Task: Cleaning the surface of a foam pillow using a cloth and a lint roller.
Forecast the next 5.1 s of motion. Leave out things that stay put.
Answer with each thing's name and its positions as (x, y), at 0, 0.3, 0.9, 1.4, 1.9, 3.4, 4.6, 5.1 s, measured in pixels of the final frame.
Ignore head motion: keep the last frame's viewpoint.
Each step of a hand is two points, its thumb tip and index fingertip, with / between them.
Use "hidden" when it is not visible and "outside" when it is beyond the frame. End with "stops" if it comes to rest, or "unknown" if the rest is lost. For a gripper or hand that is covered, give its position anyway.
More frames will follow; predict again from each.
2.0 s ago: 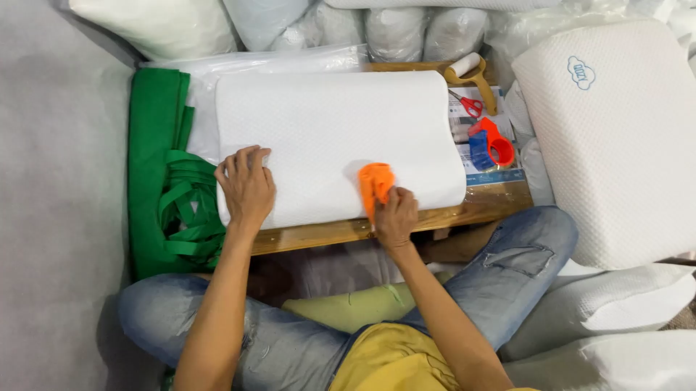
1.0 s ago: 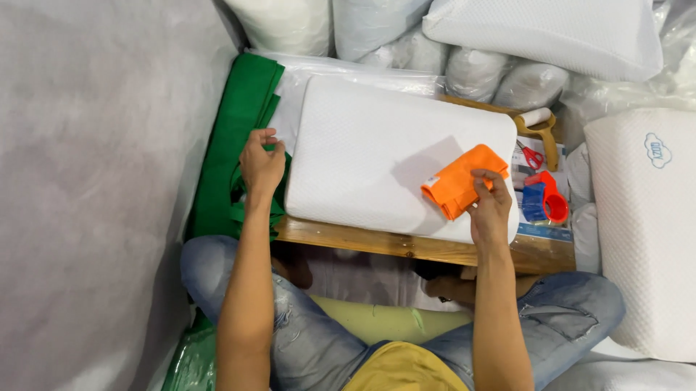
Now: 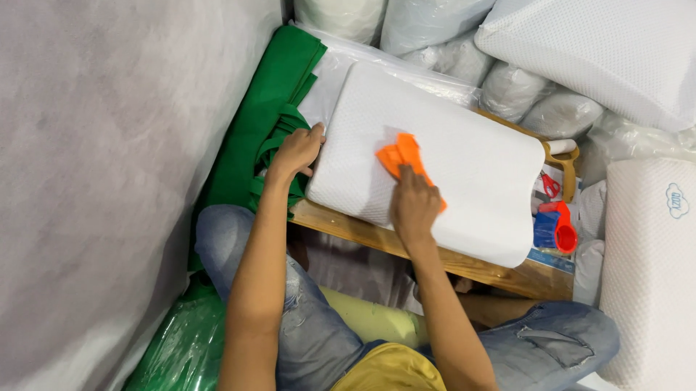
orange cloth: (407, 165) (309, 185) (477, 198) (313, 198) (493, 216) (374, 138) (315, 76) (528, 135)
left hand: (322, 128)/(323, 142) (285, 100)/(313, 132) (318, 121)/(320, 142) (276, 94)/(302, 126) (317, 126)/(317, 143) (320, 126)/(321, 127) (346, 133)/(323, 130) (345, 133)/(325, 122)
right hand: (406, 182)/(403, 168) (317, 188)/(309, 174) (468, 218)/(472, 202) (320, 192)/(313, 178) (482, 239)/(491, 223) (368, 155)/(367, 140) (330, 74)/(325, 62) (525, 157)/(533, 142)

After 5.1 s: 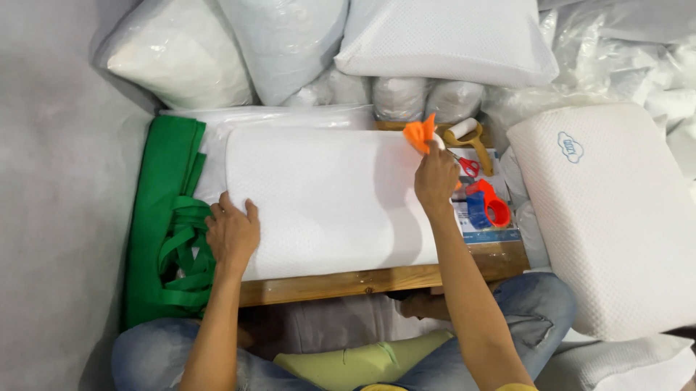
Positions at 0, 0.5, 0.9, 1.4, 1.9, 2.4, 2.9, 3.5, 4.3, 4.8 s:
white contoured foam pillow: (339, 202) (339, 202) (345, 206) (347, 222) (360, 239) (359, 244) (358, 220) stops
orange cloth: (423, 137) (379, 232) (448, 244) (403, 337) (333, 384) (429, 221) (387, 162) (447, 350) (409, 219) (462, 371)
left hand: (247, 202)/(226, 197) (247, 205)/(224, 201) (255, 202)/(230, 203) (237, 138)/(231, 150) (316, 126)/(320, 124) (384, 184)/(360, 165) (377, 185)/(361, 166) (373, 184)/(362, 159) stops
right hand: (429, 157)/(429, 142) (395, 233)/(386, 221) (433, 242)/(445, 238) (390, 337)/(413, 320) (335, 385)/(323, 360) (430, 237)/(430, 227) (396, 172)/(382, 161) (476, 345)/(444, 336) (432, 233)/(414, 212) (480, 365)/(454, 354)

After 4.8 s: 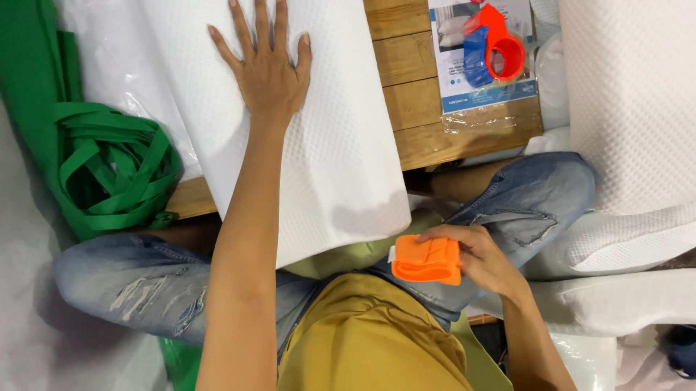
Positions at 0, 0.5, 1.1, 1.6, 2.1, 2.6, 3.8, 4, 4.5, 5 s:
white contoured foam pillow: (285, 92) (290, 110) (278, 119) (236, 142) (247, 133) (238, 133) stops
orange cloth: (426, 260) (436, 161) (357, 201) (250, 267) (301, 242) (350, 180) (333, 57) (377, 10) (397, 40) (430, 212)
left hand: (305, 34)/outside (190, 104)/(159, 115) (200, 57)/(146, 57) (263, 37)/(219, 8) (245, 41)/(231, 5) (294, 67)/(292, 36) (296, 72)/(292, 45) (296, 73)/(293, 38) (306, 73)/(287, 33) (306, 76)/(287, 38)
right hand: (448, 252)/(419, 243) (441, 137)/(432, 130) (328, 219)/(354, 167) (237, 293)/(241, 260) (316, 253)/(297, 227) (361, 185)/(341, 171) (346, 71)/(318, 51) (401, 34)/(384, 5) (406, 61)/(395, 41) (435, 197)/(422, 200)

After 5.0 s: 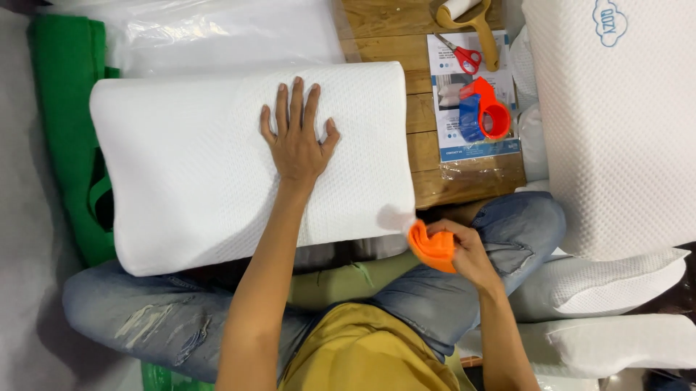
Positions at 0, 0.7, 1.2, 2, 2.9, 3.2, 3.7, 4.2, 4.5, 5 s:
white contoured foam pillow: (259, 165) (267, 158) (269, 169) (305, 191) (311, 188) (311, 188) (311, 188) (311, 188) (316, 192) (319, 175)
orange cloth: (432, 247) (452, 177) (416, 217) (374, 322) (360, 112) (340, 25) (395, 232) (445, 213) (413, 204) (394, 250)
left hand: (328, 119)/(317, 88) (139, 151)/(84, 147) (112, 129)/(101, 138) (274, 64)/(269, 40) (318, 115)/(301, 85) (318, 116)/(301, 86) (317, 115)/(298, 84) (278, 140)/(270, 125) (221, 182)/(196, 185) (253, 137)/(211, 113)
right hand: (437, 233)/(425, 235) (422, 170)/(443, 156) (378, 220)/(406, 191) (390, 340)/(381, 297) (378, 125)/(368, 105) (363, 48)/(349, 26) (411, 241)/(402, 226) (456, 212)/(456, 193) (385, 187)/(406, 175) (361, 263)/(385, 227)

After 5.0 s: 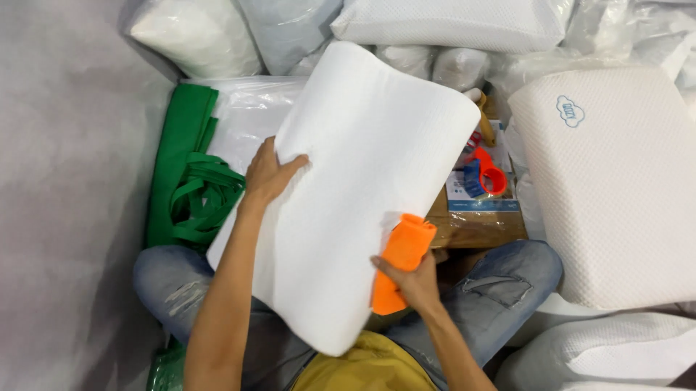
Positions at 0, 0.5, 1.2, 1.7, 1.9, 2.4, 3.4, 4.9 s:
white contoured foam pillow: (346, 198) (317, 189) (310, 190) (310, 190) (310, 190) (309, 192) stops
orange cloth: (401, 261) (323, 286) (454, 137) (416, 220) (431, 273) (417, 140) (409, 130) (422, 226)
left hand: (306, 154)/(279, 141) (333, 137)/(322, 110) (378, 170)/(369, 143) (376, 166)/(367, 142) (376, 167)/(368, 142) (281, 164)/(267, 141) (274, 164)/(244, 148) (278, 169)/(248, 148)
right hand: (373, 266)/(395, 243) (303, 299)/(306, 278) (450, 150)/(461, 135) (431, 233)/(420, 220) (444, 266)/(428, 262) (420, 145)/(427, 133) (418, 153)/(405, 138) (425, 247)/(417, 238)

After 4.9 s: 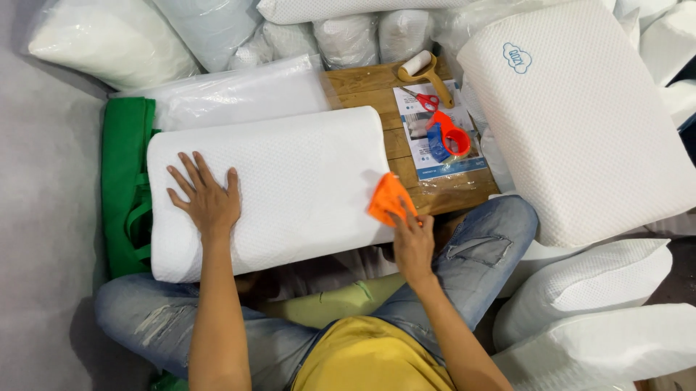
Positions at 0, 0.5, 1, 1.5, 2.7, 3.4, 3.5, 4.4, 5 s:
white contoured foam pillow: (274, 193) (274, 193) (275, 199) (265, 157) (270, 161) stops
orange cloth: (391, 201) (431, 188) (389, 169) (407, 147) (380, 157) (342, 218) (377, 210) (327, 188) (311, 143)
left hand: (231, 171)/(195, 155) (226, 180)/(205, 165) (163, 183)/(156, 202) (143, 192)/(133, 178) (158, 208)/(142, 192) (215, 212)/(213, 201) (216, 213)/(213, 202) (249, 168)/(251, 156) (247, 163)/(247, 156)
right hand: (398, 221)/(389, 214) (434, 192)/(462, 182) (375, 144)/(387, 160) (389, 150)/(404, 131) (390, 179)/(400, 145) (344, 232)/(340, 227) (378, 219)/(376, 216) (333, 204)/(318, 194) (332, 173)/(317, 145)

